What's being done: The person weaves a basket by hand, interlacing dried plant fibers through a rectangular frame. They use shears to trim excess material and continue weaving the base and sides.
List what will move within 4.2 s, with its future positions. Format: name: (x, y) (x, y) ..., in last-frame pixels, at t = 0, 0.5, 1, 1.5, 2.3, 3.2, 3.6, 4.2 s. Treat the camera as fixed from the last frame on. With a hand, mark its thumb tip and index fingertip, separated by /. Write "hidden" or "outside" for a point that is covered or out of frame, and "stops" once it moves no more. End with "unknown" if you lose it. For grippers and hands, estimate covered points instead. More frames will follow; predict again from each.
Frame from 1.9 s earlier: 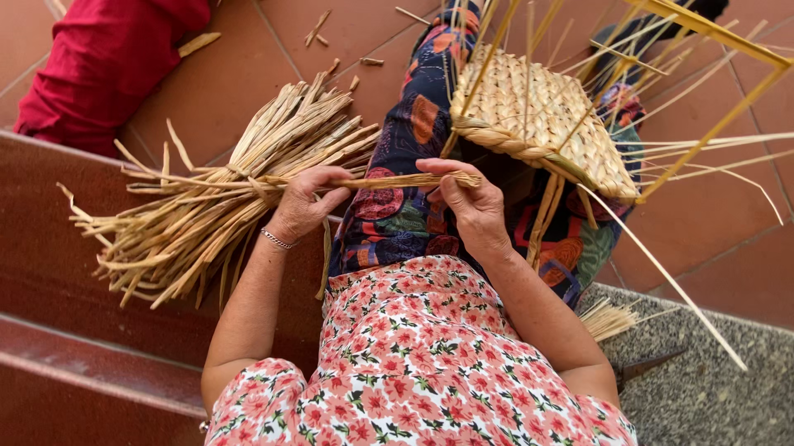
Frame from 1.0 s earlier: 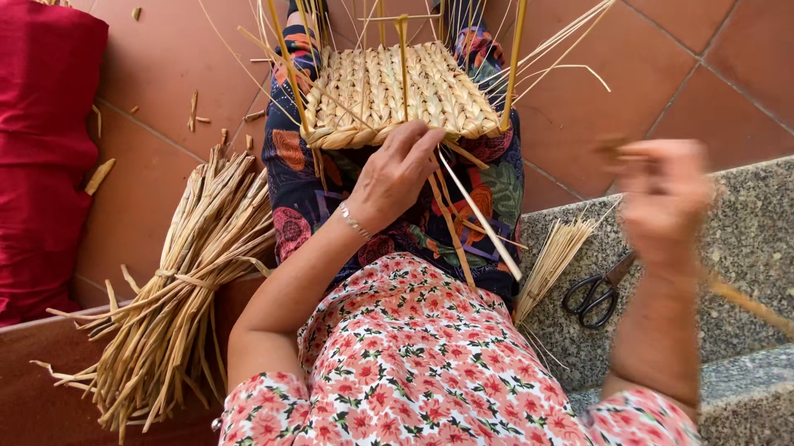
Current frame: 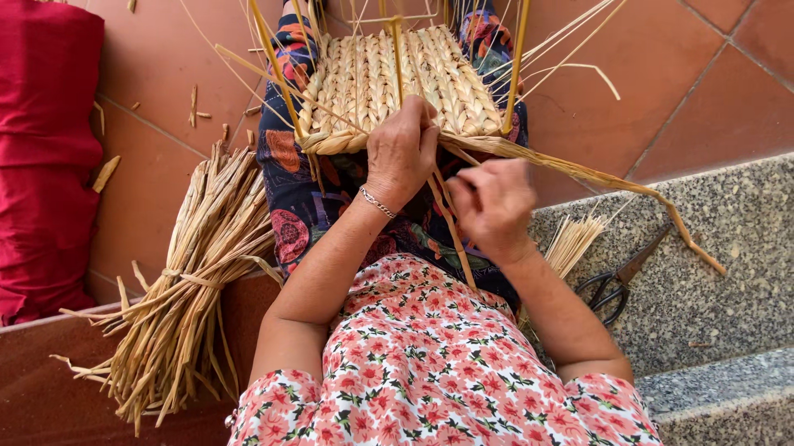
woven basket on yellow rectangular frame: (399, 82) (395, 88) (395, 85) (390, 86) (389, 86) (381, 78) (385, 87) (376, 83)
long dried fiber strand: (583, 171) (615, 187) (626, 196) (619, 197) (621, 205) (601, 205) (613, 237) (580, 211)
left hand: (433, 126)/(425, 114) (435, 132)/(432, 83) (465, 144)/(459, 123) (438, 143)/(437, 124) (443, 154)/(450, 139) (446, 119)/(434, 112) (449, 133)/(445, 92) (416, 145)/(406, 114)
right hand: (448, 180)/(461, 167) (485, 127)/(492, 119) (488, 134)/(504, 131) (465, 113)/(475, 72) (448, 178)/(443, 162) (490, 180)/(491, 174) (514, 180)/(527, 182) (438, 140)/(431, 132)

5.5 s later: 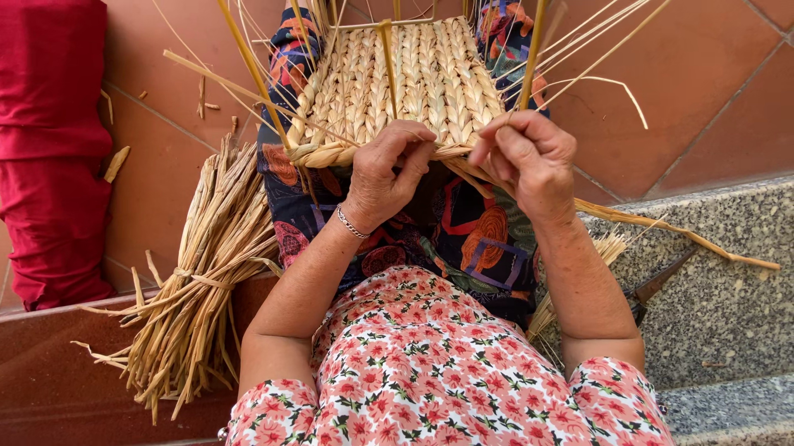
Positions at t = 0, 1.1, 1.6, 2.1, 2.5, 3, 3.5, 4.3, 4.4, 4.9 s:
woven basket on yellow rectangular frame: (397, 79) (397, 89) (391, 91) (395, 92) (393, 90) (406, 85) (413, 90) (405, 97) stops
long dried fiber strand: (608, 213) (638, 244) (642, 256) (668, 261) (692, 270) (660, 243) (651, 237) (635, 237) (636, 240) (633, 244)
left hand: (429, 148)/(428, 138) (457, 145)/(445, 131) (457, 145)/(452, 124) (461, 151)/(463, 137) (459, 148)/(461, 132) (470, 151)/(467, 141) (462, 163)/(459, 157) (471, 136)/(479, 130) (474, 138)/(480, 108) (466, 150)/(487, 139)
right hand: (501, 131)/(486, 133) (490, 142)/(498, 137) (489, 124)/(489, 115) (539, 35)/(534, 16) outside (532, 116)/(538, 85) (527, 150)/(531, 149) (505, 175)/(513, 172) (508, 183)/(518, 174) (487, 207)/(495, 182)

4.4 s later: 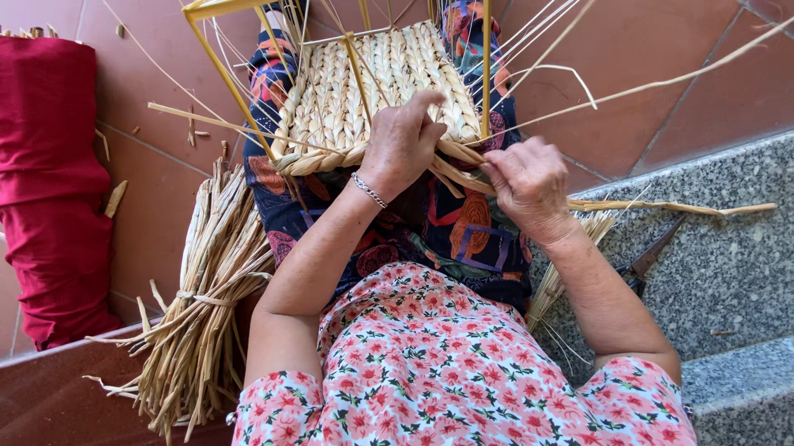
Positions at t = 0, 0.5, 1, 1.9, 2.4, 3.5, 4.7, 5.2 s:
woven basket on yellow rectangular frame: (370, 89) (370, 92) (377, 90) (367, 86) (369, 84) (351, 90) (353, 88) (340, 96)
long dried fiber strand: (608, 206) (605, 210) (643, 149) (612, 166) (588, 134) (515, 155) (510, 164) (508, 212)
left hand: (442, 124)/(443, 95) (436, 138)/(454, 124) (447, 159)/(463, 126) (445, 137)/(444, 131) (438, 126)/(427, 127) (461, 144)/(450, 125) (440, 152)/(450, 122) (443, 158)/(451, 125)
right hand: (479, 165)/(487, 154) (461, 191)/(465, 164) (512, 158)/(513, 142) (503, 115)/(503, 119) (461, 130)/(490, 135) (484, 114)/(510, 102) (530, 129)/(515, 130) (486, 156)/(473, 136)

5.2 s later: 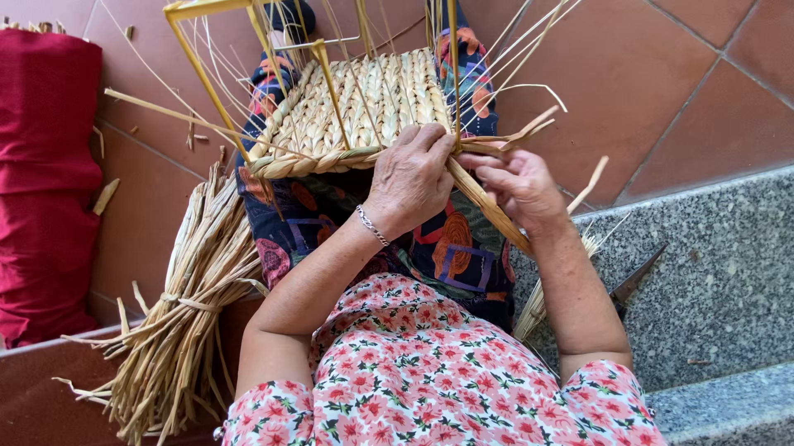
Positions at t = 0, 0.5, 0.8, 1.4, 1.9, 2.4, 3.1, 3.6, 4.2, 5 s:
woven basket on yellow rectangular frame: (350, 99) (355, 95) (345, 101) (343, 93) (330, 107) (348, 109) (351, 111) (370, 107) stops
black-handled shears: (627, 289) (627, 289) (627, 289) (627, 289) (627, 289) (617, 261) (534, 178) (653, 275) (587, 303) (633, 300)
long dried fiber strand: (502, 223) (515, 200) (509, 201) (513, 199) (502, 192) stops
left hand: (444, 167)/(454, 136) (440, 167)/(456, 142) (456, 153)/(448, 141) (440, 126)/(445, 121) (467, 138)/(468, 128) (455, 121)/(454, 123) (453, 118)/(454, 126) (414, 192)/(410, 190) (194, 229)/(193, 228) (197, 247)/(192, 246)
right hand: (484, 168)/(473, 148) (514, 108)/(525, 111) (569, 132)/(580, 132) (603, 305)/(622, 310) (599, 319)/(626, 322) (553, 305)/(583, 258) (539, 223)/(550, 167) (622, 288)/(650, 276) (591, 276)/(610, 269) (346, 253)/(331, 237)

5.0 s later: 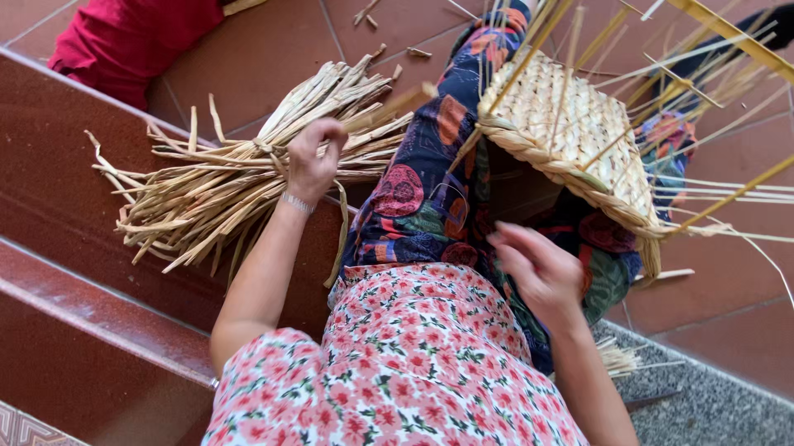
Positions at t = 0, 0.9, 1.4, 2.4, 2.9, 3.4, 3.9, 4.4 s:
woven basket on yellow rectangular frame: (577, 124) (577, 124) (563, 105) (550, 105) (562, 101) (560, 62) outside (619, 48)
long dried fiber strand: (651, 258) (651, 258) (638, 274) (628, 281) (734, 308) (652, 207) (615, 116) (649, 130)
second dried fiber strand: (378, 114) (603, 261) (782, 377) (752, 297) (738, 321) (696, 281) (531, 235) (507, 244)
left hand: (342, 133)/(341, 129) (455, 186)/(472, 176) (673, 245)/(693, 235) (673, 248)/(674, 251) (704, 263)/(753, 229) (667, 170)/(703, 129) (440, 29)/outside (446, 82)/(451, 49)
right hand: (508, 250)/(504, 226) outside (742, 274)/(752, 270) (685, 293)/(707, 289) (704, 255)/(715, 253) (704, 260)/(690, 255) (632, 114)/(637, 127) (759, 160)/(791, 172)

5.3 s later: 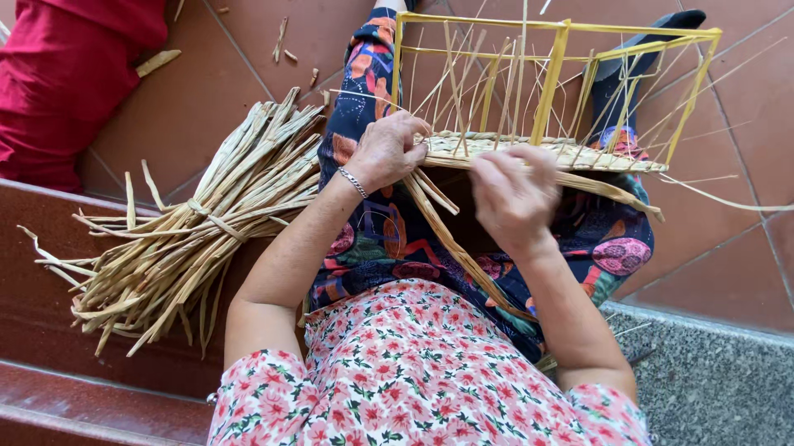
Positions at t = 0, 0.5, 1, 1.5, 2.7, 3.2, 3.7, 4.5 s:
long dried fiber strand: (589, 185) (585, 186) (571, 204) (559, 191) (564, 209) (614, 198) (576, 194) (571, 215)
second dried fiber strand: (462, 258) (463, 245) (463, 250) (462, 239) (580, 254) (512, 227) (463, 181) (462, 180)
left hand: (421, 144)/(424, 136) (414, 155)/(418, 137) (429, 170)/(420, 150) (415, 152)/(412, 147) (446, 185)/(445, 156) (435, 155)/(448, 128) (433, 161)/(430, 156) (441, 132)/(437, 108)
right hand: (478, 169)/(478, 165) (448, 163)/(459, 148) (454, 156)/(469, 157) (430, 144)/(451, 142) (466, 159)/(467, 155) (484, 156)/(506, 154) (454, 147)/(479, 138) (463, 190)/(481, 178)

